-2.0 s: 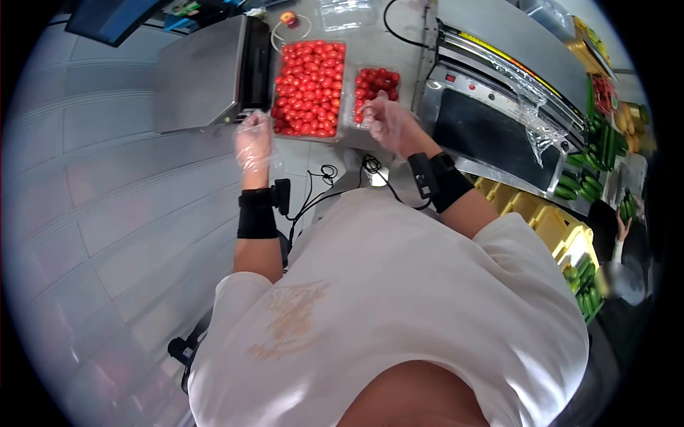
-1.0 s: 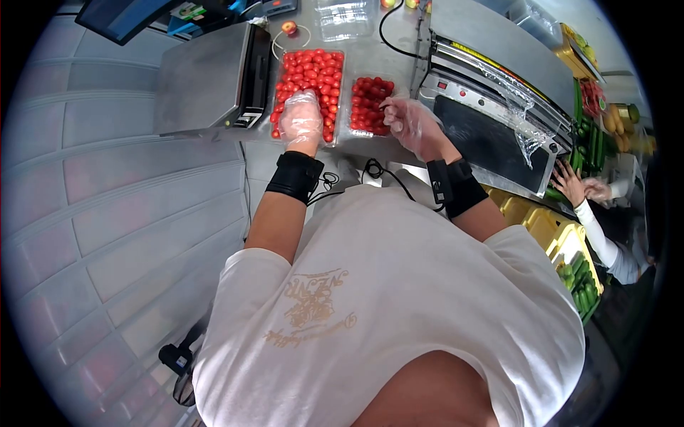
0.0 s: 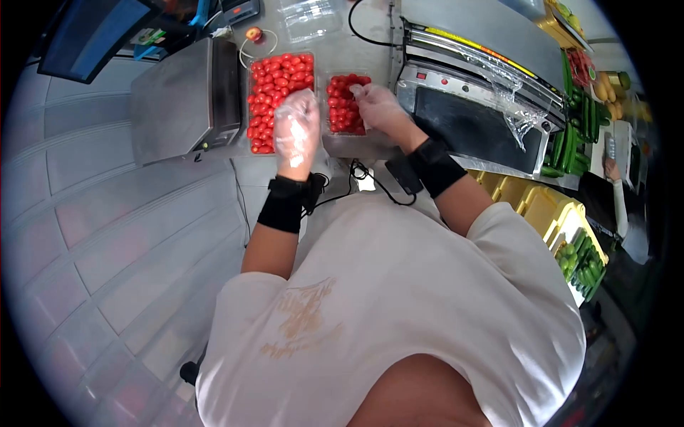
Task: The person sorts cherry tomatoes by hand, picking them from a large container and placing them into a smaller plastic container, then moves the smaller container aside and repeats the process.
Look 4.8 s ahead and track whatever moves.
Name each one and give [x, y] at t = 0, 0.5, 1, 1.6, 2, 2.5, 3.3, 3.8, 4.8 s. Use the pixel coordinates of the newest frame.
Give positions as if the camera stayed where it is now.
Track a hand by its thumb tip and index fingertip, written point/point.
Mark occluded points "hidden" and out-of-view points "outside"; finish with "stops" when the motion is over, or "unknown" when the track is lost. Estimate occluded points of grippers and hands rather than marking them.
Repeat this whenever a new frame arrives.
left hand: [313, 99]/[311, 97] [306, 64]/[299, 64] [303, 66]/[298, 66] [279, 59]/[277, 56] [362, 85]/[362, 84] [365, 69]/[360, 73] [246, 99]/[249, 98] [252, 119]/[249, 119] [274, 121]/[267, 118]
right hand: [356, 97]/[360, 101] [352, 83]/[360, 83] [369, 69]/[368, 76] [374, 65]/[374, 67] [396, 54]/[395, 61] [415, 66]/[414, 71] [372, 68]/[367, 73] [357, 91]/[354, 85] [367, 48]/[367, 49]

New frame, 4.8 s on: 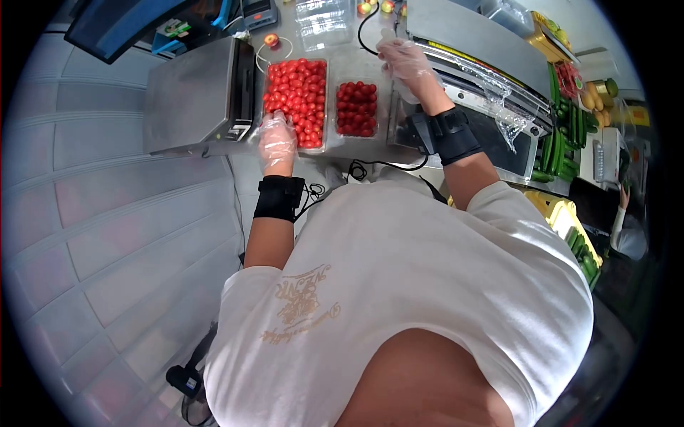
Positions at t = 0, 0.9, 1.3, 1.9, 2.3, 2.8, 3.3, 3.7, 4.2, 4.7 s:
handful of red cherry tomatoes: hidden hidden hidden hidden hidden hidden hidden hidden [262, 146] [289, 158]
left hand: [289, 117]/[281, 114] [291, 115]/[282, 113] [291, 115]/[283, 112] [287, 114]/[280, 115] [293, 115]/[283, 114] [294, 114]/[283, 118] [279, 110]/[273, 112] [246, 121]/[246, 124] [251, 127]/[254, 133] [285, 141]/[293, 145]
right hand: [379, 53]/[379, 55] [360, 100]/[354, 91] [360, 96]/[352, 84] [310, 107]/[322, 111] [304, 131]/[301, 126] [309, 131]/[307, 123] [306, 130]/[306, 121] [308, 132]/[306, 123] [306, 126]/[308, 121] [305, 123]/[312, 115]

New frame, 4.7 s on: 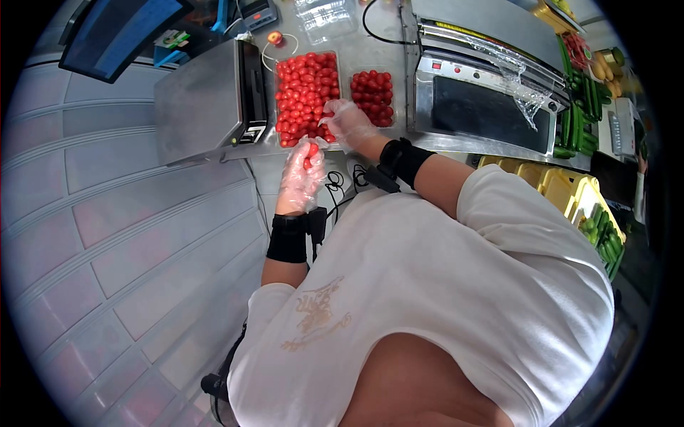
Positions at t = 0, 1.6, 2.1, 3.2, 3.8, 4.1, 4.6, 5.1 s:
left hand: [304, 139]/[312, 142] [376, 95]/[374, 98] [366, 91]/[369, 87] [322, 130]/[313, 120] [319, 136]/[314, 122] [319, 137]/[315, 121] [340, 116]/[336, 107] [367, 110]/[363, 106]
right hand: [322, 118]/[327, 109] [406, 54]/[402, 59] [401, 51]/[399, 56] [372, 55]/[367, 49] [388, 43]/[386, 51] [382, 57]/[382, 53] [385, 70]/[385, 58] [400, 56]/[396, 54]

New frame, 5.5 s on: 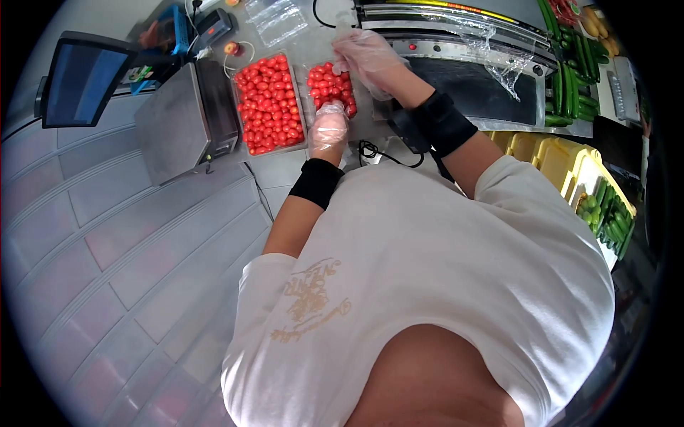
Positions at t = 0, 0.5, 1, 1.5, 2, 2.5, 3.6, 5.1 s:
left hand: [342, 110]/[337, 107] [250, 126]/[255, 129] [268, 141]/[259, 139] [271, 143]/[266, 139] [258, 144]/[252, 145] [259, 146]/[252, 146] [295, 125]/[287, 122] [265, 94]/[256, 96]
right hand: [336, 43]/[332, 47] [323, 47]/[328, 53] [288, 94]/[301, 105] [283, 114]/[295, 114] [280, 146]/[284, 144] [282, 143]/[285, 142] [346, 115]/[337, 112] [339, 75]/[348, 73]

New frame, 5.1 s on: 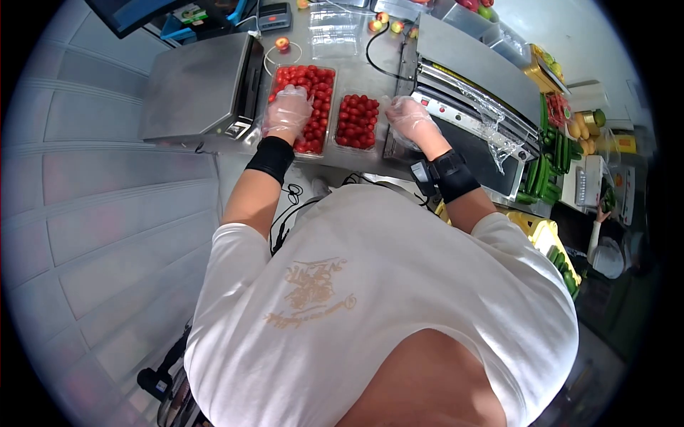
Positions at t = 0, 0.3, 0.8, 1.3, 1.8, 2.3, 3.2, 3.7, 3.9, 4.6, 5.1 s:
left hand: [312, 95]/[300, 93] [311, 94]/[299, 93] [310, 96]/[298, 96] [311, 98]/[300, 100] [309, 93]/[297, 99] [337, 90]/[335, 95] [352, 113]/[359, 123] [356, 114]/[358, 119] [359, 127]/[359, 123] [349, 117]/[348, 124] [263, 122]/[261, 125]
right hand: [388, 107]/[393, 110] [391, 107]/[396, 109] [393, 108]/[398, 111] [391, 107]/[398, 114] [392, 113]/[397, 116] [384, 99]/[373, 112] [378, 113]/[363, 117] [378, 112]/[367, 116] [377, 112]/[368, 117] [366, 100]/[368, 105] [319, 84]/[324, 81]

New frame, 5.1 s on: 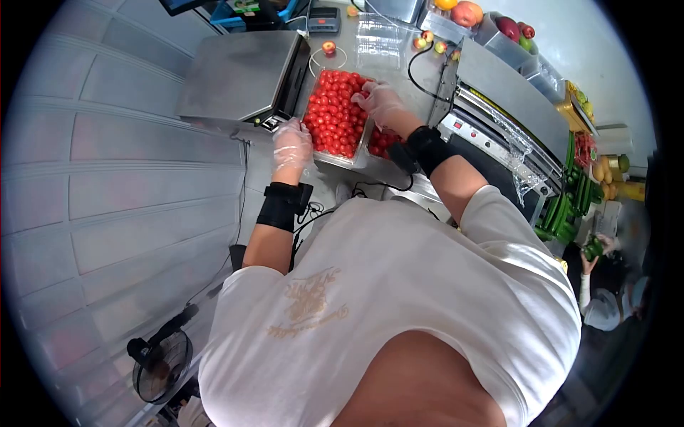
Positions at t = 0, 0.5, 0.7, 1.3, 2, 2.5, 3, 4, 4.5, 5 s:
handful of red cherry tomatoes: hidden hidden hidden hidden hidden hidden hidden [337, 117] [347, 130] [383, 161]
left hand: [302, 120]/[300, 122] [358, 101]/[358, 95] [365, 93]/[365, 89] [366, 97]/[362, 87] [356, 96]/[358, 91] [329, 89]/[328, 82] [315, 88]/[316, 88] [338, 101]/[347, 105] [353, 115]/[361, 118] [389, 149]/[393, 150]
right hand: [360, 92]/[365, 90] [377, 85]/[379, 79] [376, 82]/[378, 80] [368, 90]/[366, 86] [352, 88]/[361, 87] [351, 90]/[351, 88] [356, 78]/[356, 80] [396, 134]/[403, 132] [410, 124]/[409, 117] [384, 160]/[381, 158]

